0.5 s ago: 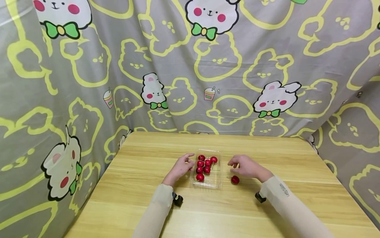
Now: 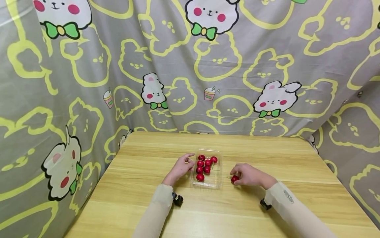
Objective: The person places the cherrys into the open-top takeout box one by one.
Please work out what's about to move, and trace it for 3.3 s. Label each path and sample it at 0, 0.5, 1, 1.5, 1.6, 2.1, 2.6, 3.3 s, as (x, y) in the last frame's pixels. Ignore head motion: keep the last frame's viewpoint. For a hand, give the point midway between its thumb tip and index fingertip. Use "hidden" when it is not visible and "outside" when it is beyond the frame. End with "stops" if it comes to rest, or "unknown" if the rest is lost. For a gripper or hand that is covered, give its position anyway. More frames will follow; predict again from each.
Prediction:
red cherry: (235, 179) (236, 178) (228, 168) (213, 171) (211, 172) (209, 176) stops
right hand: (233, 181) (234, 181) (227, 170) (211, 173) (210, 175) (208, 179) stops

